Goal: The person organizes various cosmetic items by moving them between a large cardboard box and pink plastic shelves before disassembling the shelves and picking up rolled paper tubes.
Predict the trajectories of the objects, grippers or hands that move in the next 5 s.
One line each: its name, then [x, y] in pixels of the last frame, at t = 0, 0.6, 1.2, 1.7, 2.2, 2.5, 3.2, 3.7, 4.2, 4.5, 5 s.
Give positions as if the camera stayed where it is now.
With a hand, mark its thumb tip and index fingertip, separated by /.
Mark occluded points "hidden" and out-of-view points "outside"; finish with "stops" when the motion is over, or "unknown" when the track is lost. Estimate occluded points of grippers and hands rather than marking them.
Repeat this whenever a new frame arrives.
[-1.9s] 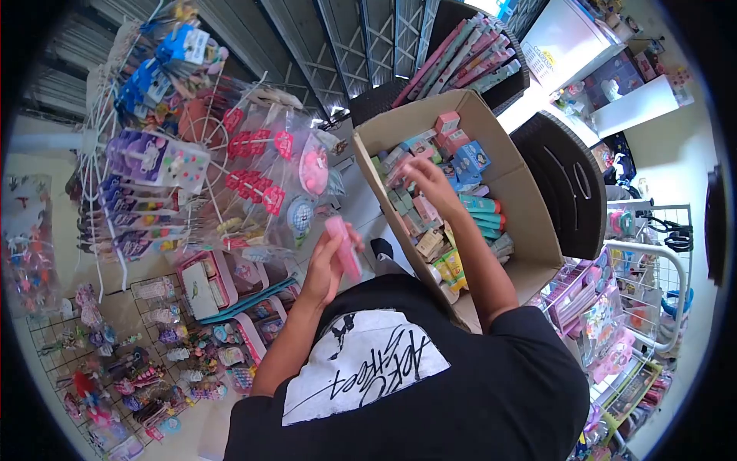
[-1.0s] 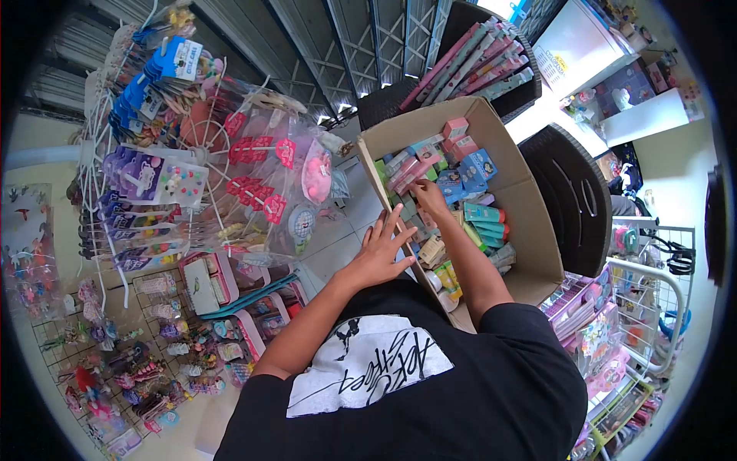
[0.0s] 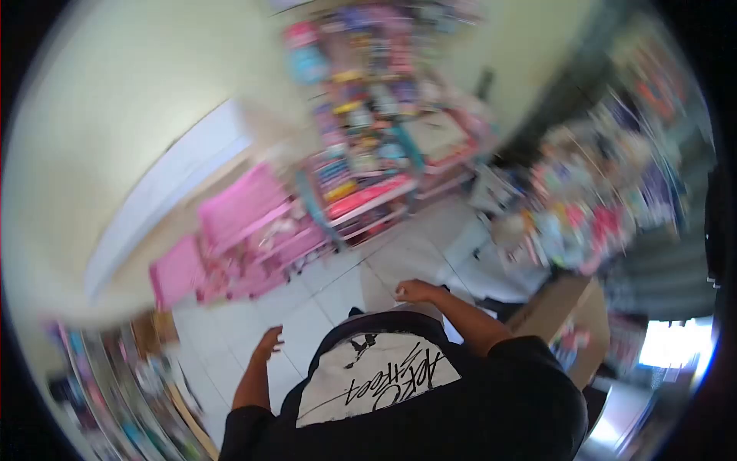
pink and white spray bottle: hidden hidden hidden hidden hidden hidden [195, 351] [184, 372] [166, 357] [168, 359] [176, 349]
left hand: [282, 327]/[281, 326] [316, 383]/[322, 376] [267, 368]/[277, 368] [242, 405]/[251, 406] [241, 405]/[248, 406] [224, 388]/[230, 390] [200, 356]/[201, 352] [184, 369]/[190, 370] [159, 357]/[170, 351] [161, 359]/[171, 353] [169, 345]/[180, 345]
right hand: [395, 301]/[398, 293] [305, 295]/[309, 291] [238, 319]/[240, 314] [232, 287]/[236, 280] [258, 269]/[261, 265] [229, 284]/[235, 274] [212, 290]/[213, 279] [204, 294]/[205, 284] [200, 295]/[201, 285] [202, 290]/[203, 281] [192, 315]/[195, 321]

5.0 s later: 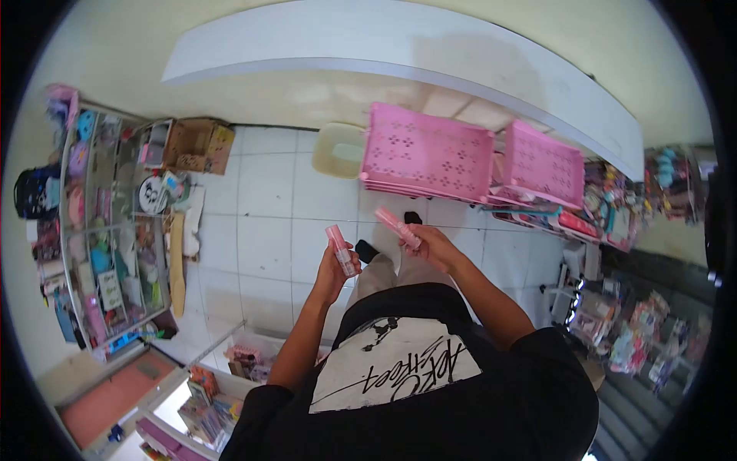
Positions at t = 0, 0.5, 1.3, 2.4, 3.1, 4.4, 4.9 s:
pink and white spray bottle: [341, 250] [464, 270] [599, 323] [606, 381] [570, 392] hidden hidden
slim pink tube bottle: [398, 227] [520, 275] [613, 353] [573, 384] [574, 384] hidden hidden
left hand: [330, 238]/[351, 246] [464, 257]/[472, 271] [606, 315]/[597, 328] [608, 382]/[603, 382] [613, 390]/[601, 398] [460, 304]/[440, 294] [425, 364]/[423, 363]
right hand: [415, 224]/[402, 228] [533, 285]/[519, 275] [611, 357]/[612, 347] [574, 386]/[572, 383] [575, 391]/[567, 390] [544, 311]/[540, 309] [515, 277]/[510, 278]

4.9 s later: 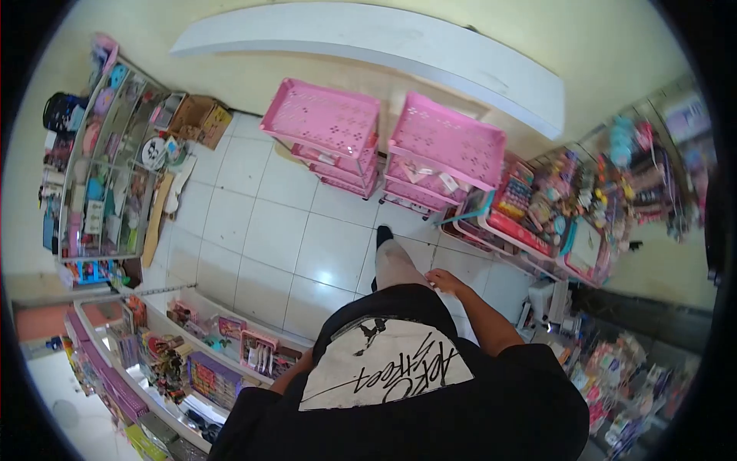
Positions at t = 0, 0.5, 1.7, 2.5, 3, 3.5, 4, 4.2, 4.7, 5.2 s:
clear bottle with pink cap: hidden hidden hidden hidden hidden hidden hidden [259, 195] [263, 195] [242, 204]
left hand: [311, 342]/[316, 347] [294, 266]/[310, 272] [237, 213]/[240, 216] [235, 220]/[237, 221] [238, 219]/[240, 219] [235, 230]/[236, 231] [245, 223]/[246, 223] [263, 199]/[269, 188] [262, 202]/[266, 186] [244, 209]/[245, 198]
right hand: [424, 273]/[424, 277] [365, 236]/[372, 238] [321, 145]/[340, 143] [331, 152]/[344, 144] [327, 148]/[339, 140] unknown

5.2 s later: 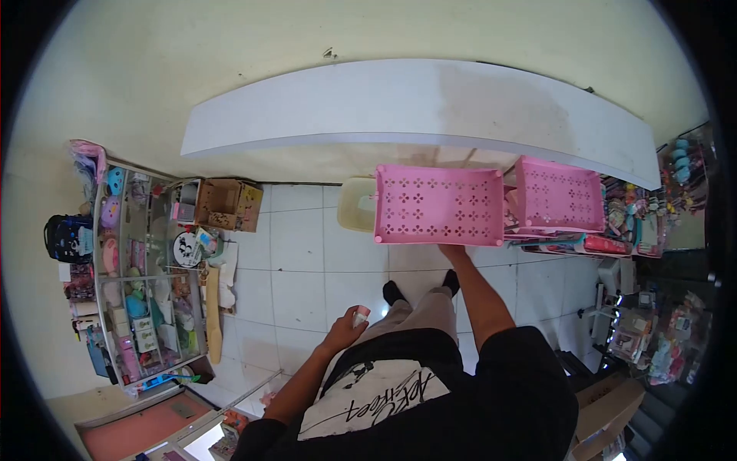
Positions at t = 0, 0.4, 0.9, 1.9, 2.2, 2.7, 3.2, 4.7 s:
clear bottle with pink cap: [359, 317] [431, 317] [603, 354] [655, 362] [648, 383] [634, 423] [613, 411] hidden
clear bottle with pink cap: hidden [489, 302] [616, 386] [614, 424] [602, 408] hidden hidden hidden
left hand: [367, 323]/[358, 307] [447, 295]/[451, 309] [619, 337]/[616, 347] [662, 359]/[652, 368] [654, 380]/[645, 387] [636, 425]/[636, 423] [623, 414]/[624, 413] [461, 402]/[460, 399]
right hand: [435, 228]/[442, 217] [491, 314]/[485, 306] [618, 390]/[618, 375] [617, 426]/[614, 422] [606, 411]/[598, 409] [632, 421]/[632, 416] [619, 406]/[615, 402] [549, 316]/[551, 316]

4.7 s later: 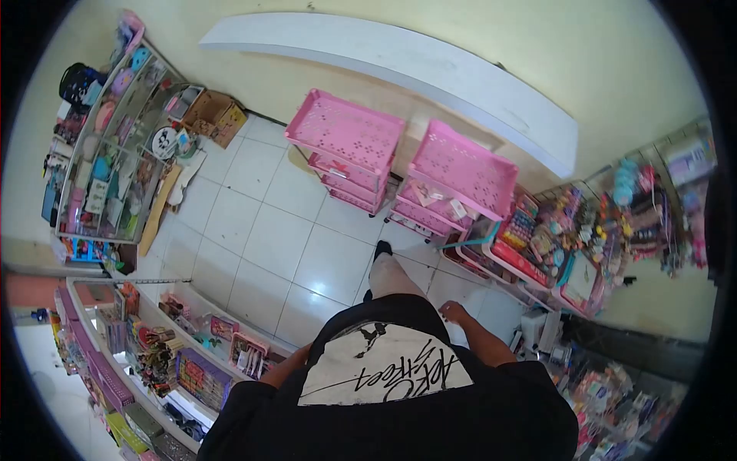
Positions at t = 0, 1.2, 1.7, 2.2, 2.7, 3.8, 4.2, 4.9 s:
squat pink bottle: hidden hidden [284, 187] [203, 225] [237, 195] [490, 373] [539, 395] [540, 450]
pink and white spray bottle: hidden hidden hidden hidden hidden [482, 405] [525, 432] [479, 458]
left hand: [314, 347]/[317, 349] [348, 179]/[351, 168] [282, 207]/[287, 177] [208, 238]/[196, 218] [233, 198]/[239, 190] [497, 357]/[497, 363] [546, 384]/[542, 389] [541, 444]/[540, 440]
right hand: [437, 309]/[440, 311] [363, 320]/[364, 322] [337, 188]/[345, 183] [330, 160]/[339, 152] [336, 175]/[345, 169] [482, 401]/[480, 396] [532, 427]/[529, 424] [484, 460]/[479, 458]

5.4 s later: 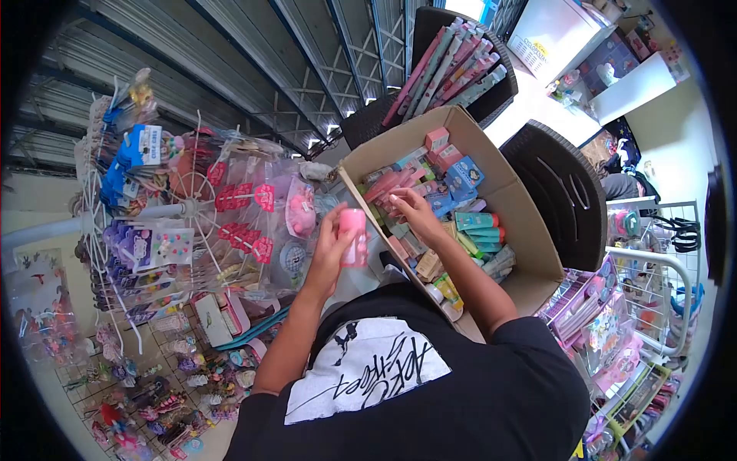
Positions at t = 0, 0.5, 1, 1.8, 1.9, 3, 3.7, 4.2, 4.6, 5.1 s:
squat pink bottle: [352, 236] [417, 174] [396, 160] hidden hidden hidden hidden hidden hidden hidden
left hand: [353, 231]/[348, 207] [398, 257]/[393, 232] [392, 264]/[386, 229] [402, 437]/[406, 430] [412, 434]/[419, 425] [419, 457]/[425, 445] outside outside outside outside
right hand: [392, 203]/[393, 191] [409, 171]/[413, 168] [388, 194]/[388, 190] [366, 364]/[362, 356] [365, 366]/[365, 356] [365, 441]/[367, 431] outside/[341, 460] outside outside outside

